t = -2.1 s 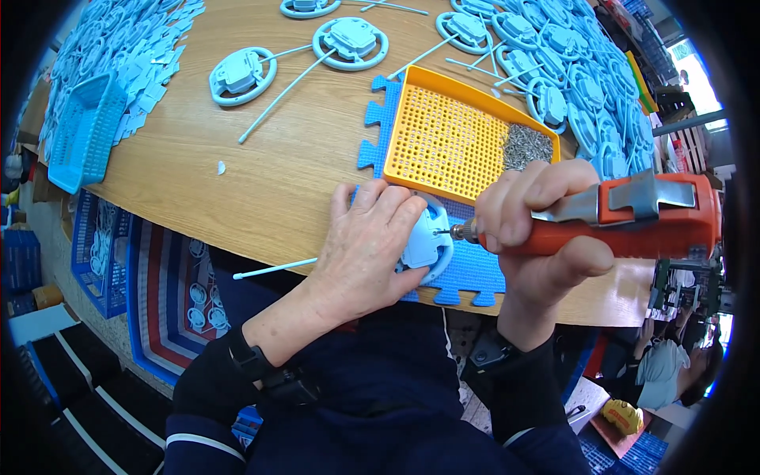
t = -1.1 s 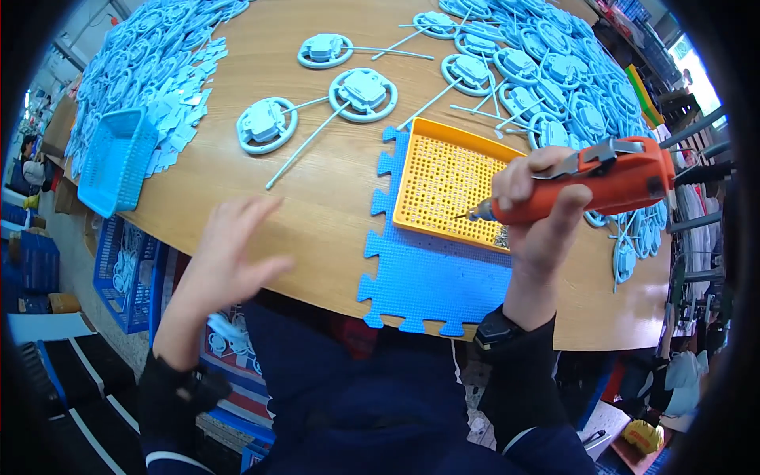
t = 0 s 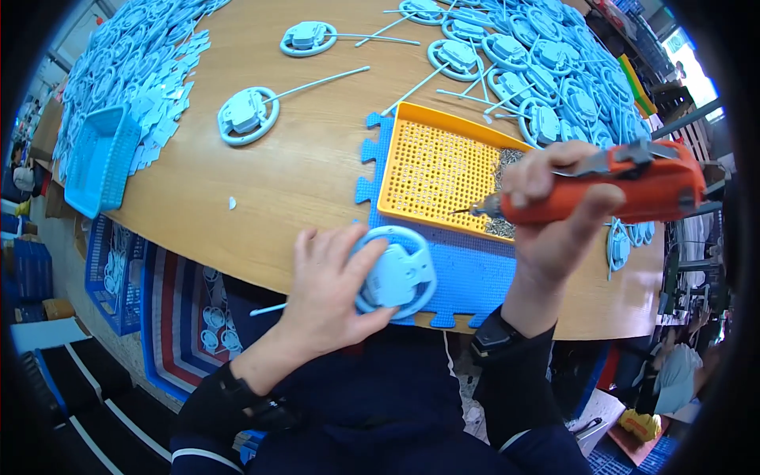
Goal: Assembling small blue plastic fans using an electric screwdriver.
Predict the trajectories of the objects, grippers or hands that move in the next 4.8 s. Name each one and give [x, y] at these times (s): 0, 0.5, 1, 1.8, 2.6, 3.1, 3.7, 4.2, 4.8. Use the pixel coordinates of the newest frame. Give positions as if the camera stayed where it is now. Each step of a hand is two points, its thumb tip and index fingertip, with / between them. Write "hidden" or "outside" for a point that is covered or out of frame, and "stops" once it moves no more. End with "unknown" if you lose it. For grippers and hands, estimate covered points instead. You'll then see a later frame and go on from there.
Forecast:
orange electric screwdriver: [600, 190] [577, 246] [563, 222] [578, 194] [577, 199] [568, 276] [569, 286] [594, 292] [604, 250]
light blue plastic wheel with stem: [248, 115] [248, 115] [248, 115] [250, 110] [388, 265] [405, 260] [409, 261] [276, 351] hidden
left hand: [385, 308]/[381, 244] [404, 299]/[399, 241] [411, 295]/[397, 238] [251, 130]/[253, 89] [384, 307]/[386, 250] [426, 283]/[412, 237] [429, 283]/[417, 237] [294, 355]/[274, 317] [285, 361]/[279, 318]
right hand: [624, 208]/[552, 156] [576, 301]/[508, 221] [521, 278]/[477, 216] [585, 205]/[530, 160] [590, 217]/[527, 168] [565, 359]/[512, 252] [489, 352]/[479, 266] [565, 354]/[539, 298] [596, 285]/[597, 255]

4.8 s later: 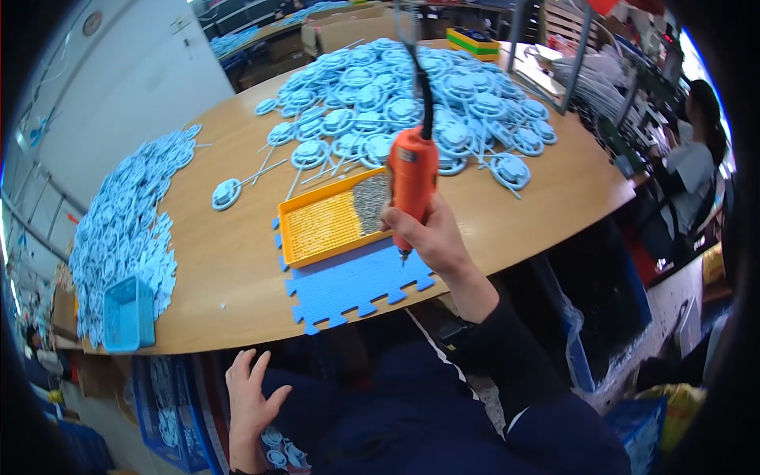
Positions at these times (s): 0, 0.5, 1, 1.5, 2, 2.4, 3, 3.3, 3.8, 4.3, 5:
orange electric screwdriver: [411, 188] [430, 183] [365, 147] stops
light blue plastic wheel with stem: hidden hidden hidden hidden hidden hidden [264, 173] [260, 214] [235, 253] stops
heap of light blue plastic wheels: [392, 101] [392, 101] [392, 101] [392, 101] [367, 105] [373, 107] [387, 118] [387, 118] [373, 118] [366, 121] [340, 111]
left hand: [286, 392]/[265, 358] [297, 391]/[278, 360] [286, 378]/[268, 352] [253, 320]/[230, 295] [249, 308]/[235, 295] [242, 313]/[229, 298] [262, 148]/[260, 129] [257, 184]/[259, 168] [306, 73]/[300, 69] [319, 96]/[320, 87] [279, 106]/[282, 101]
right hand: [383, 211]/[388, 196] [410, 198]/[413, 186] [430, 196]/[459, 154] [335, 125]/[343, 102] [370, 113]/[367, 85] [362, 100]/[372, 94] [277, 149]/[272, 165] [284, 151]/[295, 159] [446, 70]/[466, 72] [401, 94]/[420, 87] [351, 98]/[362, 100]

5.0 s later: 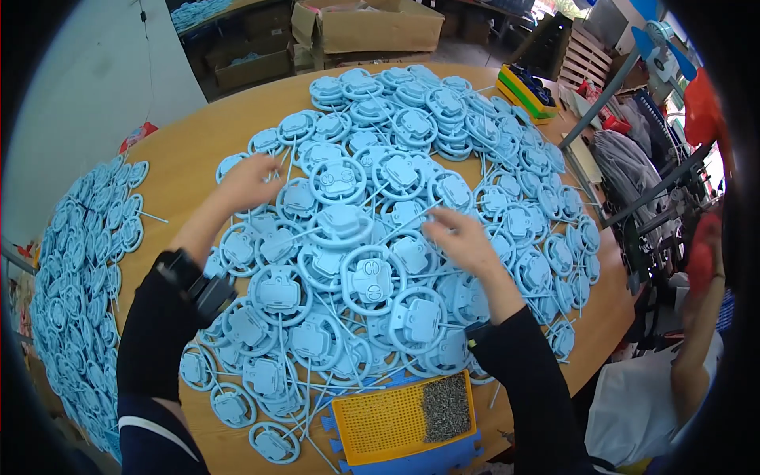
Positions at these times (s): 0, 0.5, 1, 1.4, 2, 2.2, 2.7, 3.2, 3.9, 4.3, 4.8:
light blue plastic wheel with stem: hidden hidden [372, 118] [191, 294] outside outside stops
heap of light blue plastic wheels: [386, 232] [405, 234] [379, 293] stops
left hand: [275, 193]/[276, 177] [376, 170]/[361, 151] [344, 109]/[324, 105] [166, 273]/[128, 259] [336, 469]/[335, 471] outside outside outside/[382, 470] outside [343, 440]/[323, 419] [334, 437]/[311, 412]
right hand: [417, 233]/[422, 217] [480, 223]/[482, 216] [486, 372]/[484, 348] [483, 416]/[482, 397] outside/[505, 470] [499, 474]/[498, 467] outside outside/[431, 466] [493, 435]/[507, 413] [536, 413]/[542, 367] [541, 390]/[544, 359]

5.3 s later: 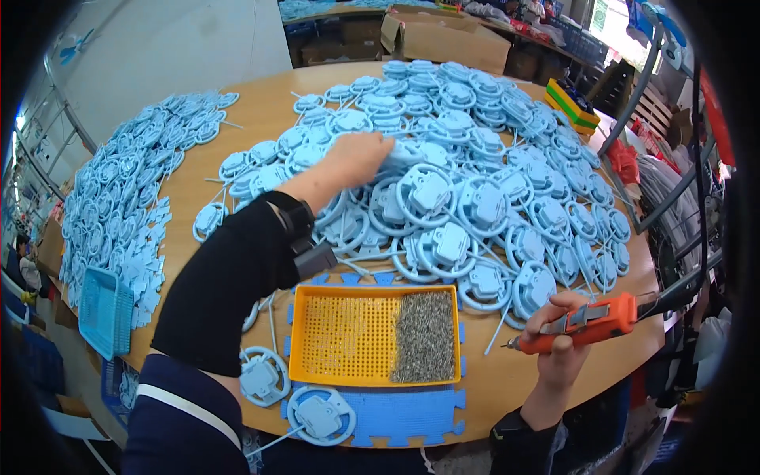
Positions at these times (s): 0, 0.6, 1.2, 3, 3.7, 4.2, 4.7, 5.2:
orange electric screwdriver: [578, 328] [329, 411] [343, 348] [319, 469] [320, 474] outside [280, 461] [271, 450]
light blue plastic wheel with stem: [401, 154] [195, 344] [211, 354] stops
left hand: [370, 155]/[387, 138] [185, 360]/[196, 346] [343, 433]/[322, 393] [352, 410]/[340, 405] [343, 416]/[340, 412] stops
right hand: [565, 342]/[559, 290] [384, 350]/[384, 301] [416, 302]/[411, 272] outside/[363, 421] outside/[354, 435] outside/[337, 429] [360, 470]/[345, 399] [303, 446]/[333, 389]

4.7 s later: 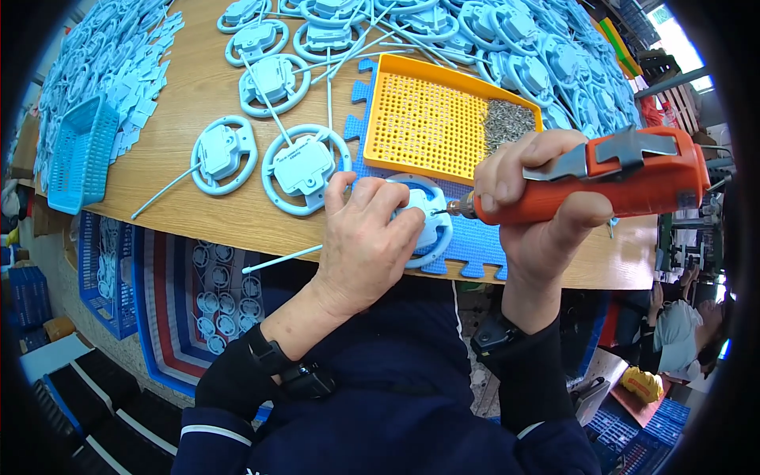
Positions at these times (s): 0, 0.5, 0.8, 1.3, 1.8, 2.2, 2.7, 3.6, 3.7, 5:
orange electric screwdriver: [588, 182] [574, 167] [635, 201] [515, 154] [525, 145] [648, 255] [654, 307] [600, 278] [594, 274] [579, 88]
light blue plastic wheel with stem: [305, 169] [305, 169] [305, 169] [305, 169] [305, 169] [331, 159] [370, 203] [406, 220] [403, 221] hidden
left hand: [413, 225]/[416, 219] [413, 231]/[412, 223] [433, 230]/[431, 222] [393, 223]/[404, 204] [335, 196]/[340, 142] [334, 194]/[348, 127] [380, 236]/[381, 172] [426, 249]/[423, 200] [424, 249]/[421, 201] [235, 176]/[218, 129]
right hand: [619, 223]/[523, 150] [539, 189]/[496, 141] [688, 275]/[592, 166] [462, 233]/[473, 159] [476, 204]/[480, 130] [665, 303]/[602, 215] [687, 387]/[638, 259] [585, 373]/[502, 215] [586, 360]/[499, 211] [588, 87]/[536, 69]

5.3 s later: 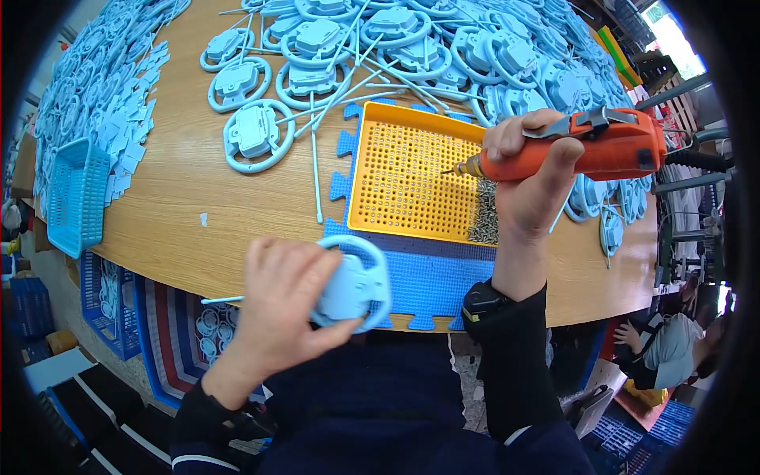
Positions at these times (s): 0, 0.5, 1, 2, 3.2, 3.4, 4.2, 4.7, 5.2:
orange electric screwdriver: [570, 148] [590, 161] [551, 326] [566, 152] [572, 340] [564, 342] [600, 284] [608, 182] [599, 175]
light blue plastic wheel with stem: [348, 284] [383, 289] [385, 298] [184, 250] [184, 250] [184, 250] [144, 255] hidden hidden
light blue plastic wheel with stem: [258, 134] [258, 134] [258, 134] [256, 135] [398, 283] [398, 283] [219, 235] hidden hidden
left hand: [343, 316]/[330, 256] [390, 317]/[382, 260] [394, 309]/[387, 257] [250, 163]/[237, 113] [402, 306]/[394, 255] [403, 309]/[395, 256] [241, 258]/[211, 212] [261, 193]/[270, 113] [322, 68]/[346, 40]
right hand: [573, 147]/[527, 125] [616, 172]/[549, 126] [575, 384]/[504, 275] [576, 156]/[517, 122] [590, 393]/[521, 285] [564, 399]/[507, 286] [626, 334]/[563, 250] [620, 213]/[557, 150] [618, 207]/[559, 151]

